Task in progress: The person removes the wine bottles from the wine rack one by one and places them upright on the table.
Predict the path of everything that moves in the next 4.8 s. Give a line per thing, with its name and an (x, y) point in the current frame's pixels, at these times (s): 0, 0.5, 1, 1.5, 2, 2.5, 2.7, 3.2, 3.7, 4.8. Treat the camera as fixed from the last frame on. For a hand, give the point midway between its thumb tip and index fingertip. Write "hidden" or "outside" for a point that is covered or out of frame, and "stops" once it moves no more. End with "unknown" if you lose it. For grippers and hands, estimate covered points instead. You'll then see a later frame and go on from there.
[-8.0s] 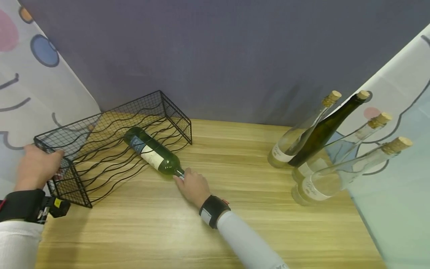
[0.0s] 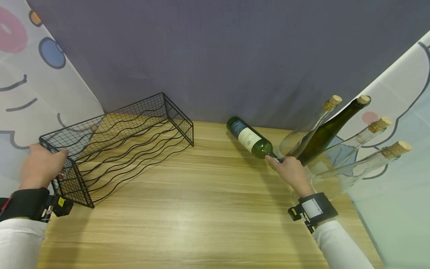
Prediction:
green wine bottle with white and blue label: (254, 142) (253, 145) (252, 145) (253, 144) (257, 142) (261, 145) (261, 145) (256, 146) (242, 156) (241, 153)
right hand: (276, 166) (275, 168) (272, 166) (277, 157) (288, 141) (293, 137) (293, 138) (282, 144) (239, 170) (238, 162)

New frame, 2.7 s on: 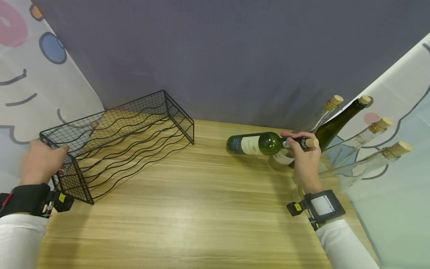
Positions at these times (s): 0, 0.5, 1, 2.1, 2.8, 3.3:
green wine bottle with white and blue label: (261, 144) (256, 145) (242, 155) (242, 152) (245, 145) (250, 143)
right hand: (294, 137) (283, 144) (239, 168) (239, 161) (247, 142) (254, 126)

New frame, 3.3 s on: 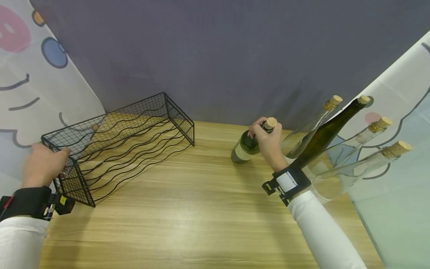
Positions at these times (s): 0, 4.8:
green wine bottle with white and blue label: (249, 143) (287, 158)
right hand: (254, 127) (306, 129)

